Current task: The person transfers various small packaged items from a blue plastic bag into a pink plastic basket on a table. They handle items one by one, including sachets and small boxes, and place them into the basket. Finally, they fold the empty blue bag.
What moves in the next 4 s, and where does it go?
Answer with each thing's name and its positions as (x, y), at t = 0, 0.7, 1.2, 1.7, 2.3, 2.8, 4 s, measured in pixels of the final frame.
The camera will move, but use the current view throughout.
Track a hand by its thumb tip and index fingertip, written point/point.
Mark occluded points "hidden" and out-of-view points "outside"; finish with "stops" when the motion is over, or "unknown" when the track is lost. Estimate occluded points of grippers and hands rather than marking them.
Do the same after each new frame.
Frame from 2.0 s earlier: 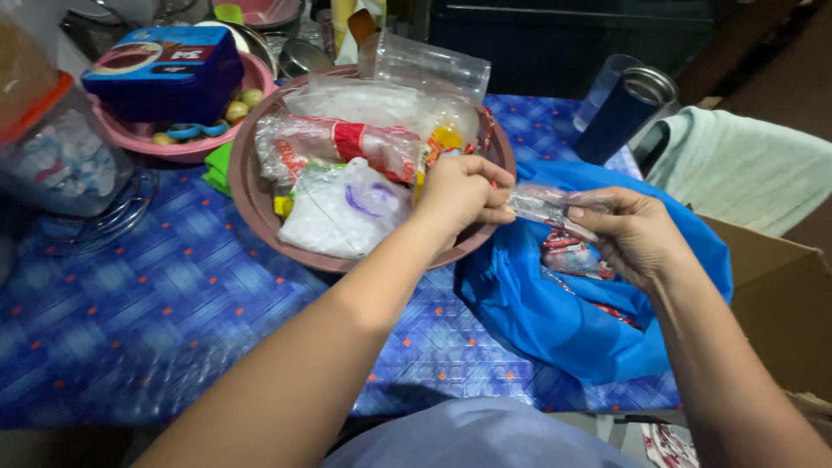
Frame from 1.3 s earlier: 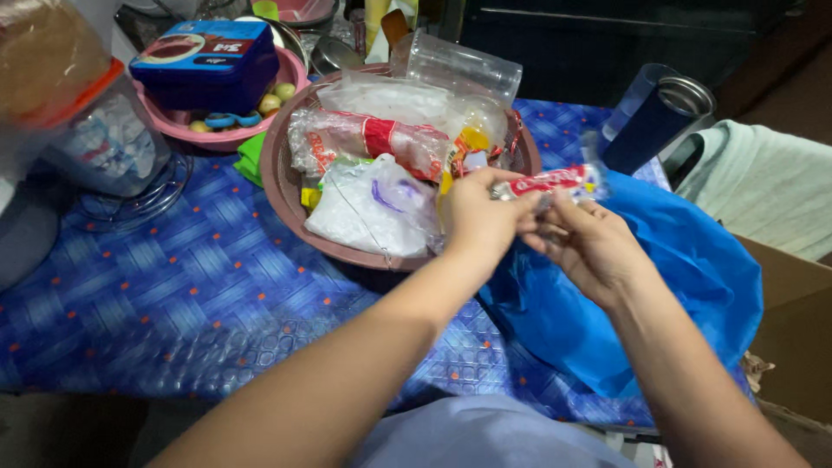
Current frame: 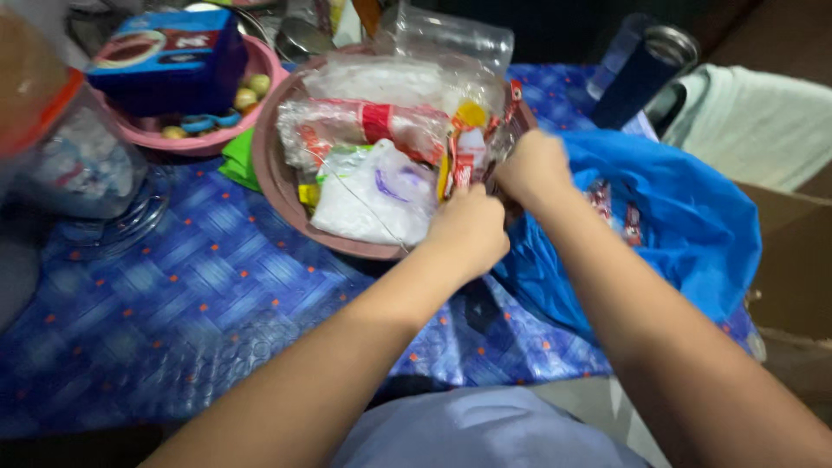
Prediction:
blue bag: (643, 234) (612, 251) (635, 256) stops
clear Rebisco cracker wrapper: (493, 166) (483, 189) (483, 189) (483, 189) (483, 189) hidden hidden
clear Rebisco cracker wrapper: hidden (580, 220) (629, 185) (641, 207) (631, 234) (638, 196) (549, 175)
left hand: (492, 234)/(486, 224) (546, 223)/(546, 209) (594, 203)/(579, 200) (589, 199)/(589, 195) (576, 199)/(574, 217) (585, 209)/(569, 189) (527, 182)/(526, 181)
right hand: (505, 170)/(515, 166) (593, 223)/(603, 216) (708, 162)/(680, 189) (636, 218)/(632, 209) (656, 236)/(649, 230) (605, 203)/(590, 206) (565, 178)/(589, 159)

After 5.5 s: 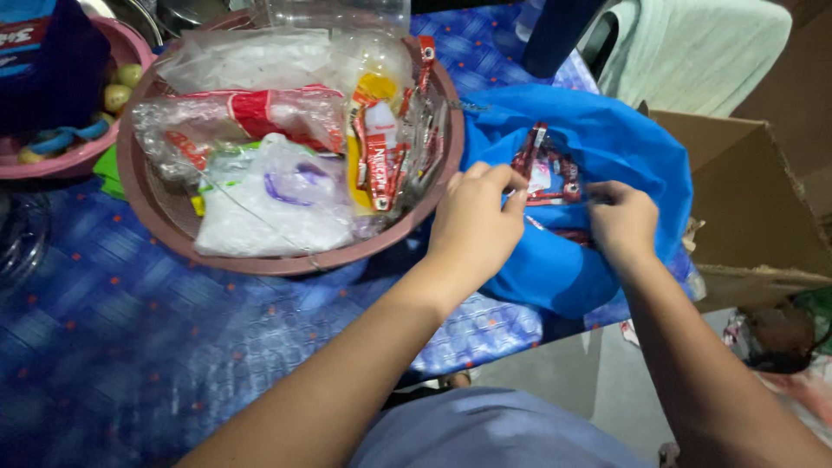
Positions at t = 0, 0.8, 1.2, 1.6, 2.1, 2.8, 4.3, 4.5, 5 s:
blue bag: (566, 202) (561, 195) (569, 195) (567, 212) (582, 230) stops
pink and white sachet: (542, 173) (542, 173) (525, 172) (559, 185) (633, 191) (443, 163) (443, 157) (433, 155) (404, 148)
left hand: (523, 192)/(520, 186) (521, 212)/(514, 199) (492, 218)/(473, 194) (502, 226)/(484, 194) (562, 185)/(554, 172) (432, 162)/(424, 132) (421, 166)/(413, 174) (424, 163)/(420, 155) (458, 180)/(447, 143)
right hand: (590, 199)/(587, 186) (563, 175)/(577, 172) (522, 173)/(549, 179) (589, 152)/(593, 163) (644, 153)/(614, 178) (479, 131)/(467, 123) (448, 126)/(471, 127) (445, 131)/(463, 127) (505, 129)/(502, 139)

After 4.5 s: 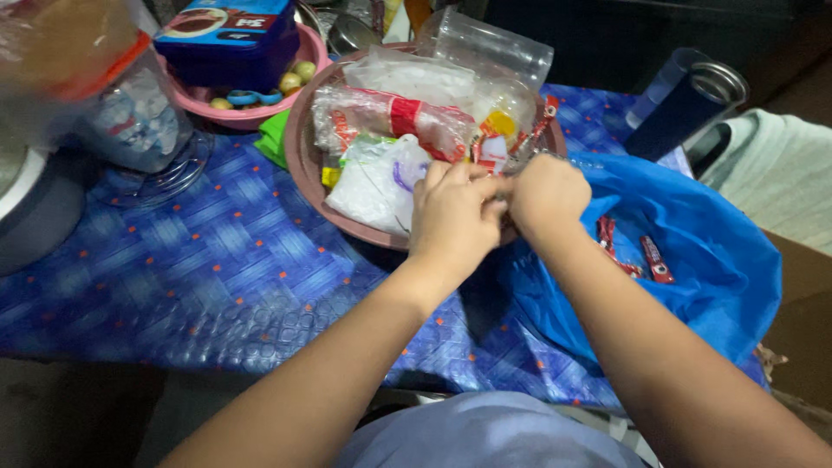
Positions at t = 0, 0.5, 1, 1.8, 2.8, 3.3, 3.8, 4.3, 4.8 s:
blue bag: (650, 260) (650, 260) (650, 260) (650, 260) (650, 260) (650, 260) (650, 260) (650, 260) (608, 249)
pink and white sachet: (506, 194) (484, 180) (457, 162) (448, 179) (500, 195) (478, 192) (478, 191) (463, 192) (430, 192)
clear Rebisco cracker wrapper: hidden hidden (597, 241) (586, 228) (614, 205) (507, 211) (481, 222) (492, 206) (508, 184)
left hand: (500, 195)/(497, 188) (524, 219)/(524, 184) (516, 227)/(521, 193) (538, 207)/(546, 198) (514, 251)/(511, 213) (477, 212)/(482, 197) (464, 224)/(470, 215) (450, 213)/(447, 207) (531, 259)/(510, 235)
right hand: (518, 180)/(535, 181) (574, 193)/(567, 203) (620, 230)/(619, 239) (591, 221)/(583, 209) (619, 204)/(609, 178) (538, 217)/(516, 205) (474, 240)/(479, 238) (480, 216)/(484, 207) (667, 211)/(674, 186)

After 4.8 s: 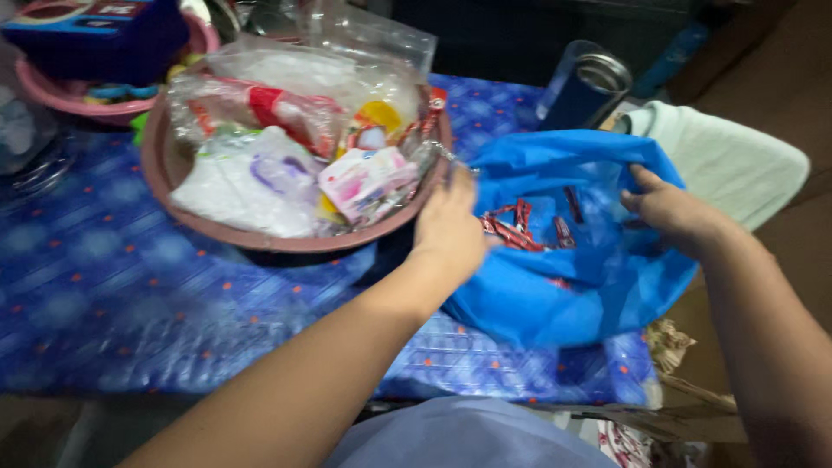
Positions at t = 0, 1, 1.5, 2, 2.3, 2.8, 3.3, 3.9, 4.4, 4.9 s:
blue bag: (566, 234) (618, 201) (578, 224) (572, 234) (574, 245) (585, 246) (571, 239) stops
pink and white sachet: (367, 182) (367, 182) (367, 182) (367, 182) (367, 182) (367, 182) (393, 205) (348, 161) (373, 156) (362, 196)
clear Rebisco cracker wrapper: (410, 182) (410, 182) (410, 182) (410, 182) (410, 182) (442, 182) (441, 187) (450, 167) (432, 161) hidden
left hand: (494, 247)/(474, 224) (467, 199)/(484, 139) (467, 229)/(490, 188) (465, 248)/(490, 211) (490, 264)/(496, 233) (473, 288)/(484, 262) (391, 268)/(341, 256) (384, 199)/(320, 124) (376, 178)/(371, 141) (386, 189)/(382, 163)
right hand: (626, 197)/(634, 172) (624, 196)/(667, 170) (600, 205)/(609, 197) (585, 221)/(598, 205) (524, 202)/(528, 192) (477, 223)/(452, 189) (455, 192)/(452, 170) (476, 171)/(455, 169) (448, 153)/(442, 141) (404, 191)/(387, 176)

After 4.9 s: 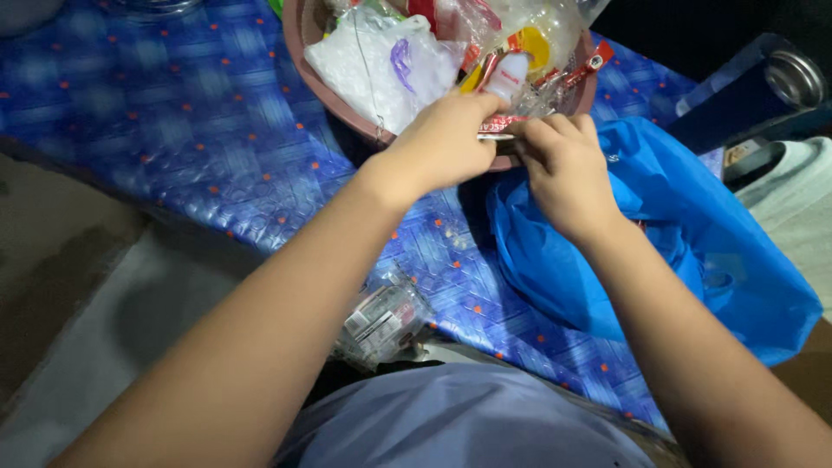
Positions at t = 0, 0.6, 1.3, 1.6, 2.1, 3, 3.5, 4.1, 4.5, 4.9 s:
blue bag: (650, 247) (650, 247) (650, 247) (650, 247) (650, 247) (650, 247) (650, 247) (650, 247) (650, 247) (649, 302)
pink and white sachet: (497, 134) (506, 150) (530, 146) (576, 199) stops
clear wrapper with barcode label: (383, 320) (399, 286) (496, 252) (448, 86) (505, 110) (551, 147) (560, 125) (500, 106) (538, 115) (503, 136)
red Nescafe stick sachet: hidden hidden hidden hidden hidden hidden (657, 277) (689, 160) (567, 143) (515, 172)
left hand: (499, 140)/(508, 110) (408, 270)/(425, 223) (466, 225)/(474, 215) (409, 59)/outside (456, 109)/(492, 36) (528, 186)/(564, 157) (527, 159)/(548, 127) (564, 187)/(567, 182) (555, 149)/(558, 136) (627, 293)/(642, 278)
right hand: (514, 149)/(506, 126) (514, 153)/(523, 142) (502, 164)/(508, 148) (495, 170)/(497, 166) (491, 179)/(509, 180) (592, 182)/(587, 151) (651, 283)/(673, 289) (722, 170)/(723, 166) (574, 122)/(587, 129) (663, 278)/(667, 267)

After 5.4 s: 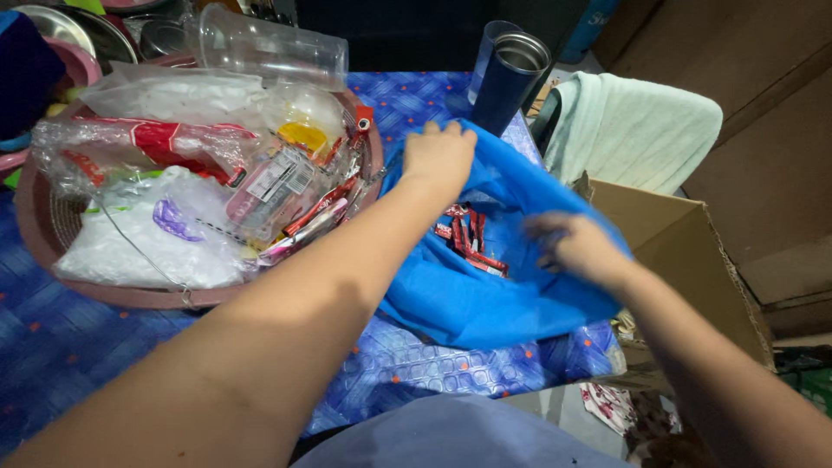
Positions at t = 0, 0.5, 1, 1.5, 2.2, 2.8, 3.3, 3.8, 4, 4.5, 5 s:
blue bag: (494, 247) (496, 225) (502, 239) (507, 258) (497, 259) (477, 277) stops
red Nescafe stick sachet: hidden hidden hidden (474, 260) (521, 234) (360, 159) (351, 175) (341, 192) (337, 199) (337, 199) (333, 165)
red Nescafe stick sachet: hidden hidden hidden hidden hidden hidden hidden (497, 246) (499, 229) (358, 137) (362, 140)
left hand: (458, 159)/(463, 141) (510, 205)/(512, 198) (498, 271)/(469, 267) (436, 282)/(458, 239) (457, 240)/(463, 236) (338, 158)/(345, 148) (349, 158)/(356, 145) (382, 192)/(383, 167) (440, 237)/(442, 226) (432, 273)/(428, 267) (383, 225)/(350, 190)
right hand: (540, 243)/(520, 229) (542, 234)/(535, 226) (587, 196)/(603, 180) (536, 251)/(548, 239) (540, 232)/(539, 242) (377, 153)/(382, 171) (480, 185)/(482, 190) (491, 276)/(490, 230) (500, 255)/(500, 210) (356, 160)/(361, 141) (411, 142)/(412, 146)

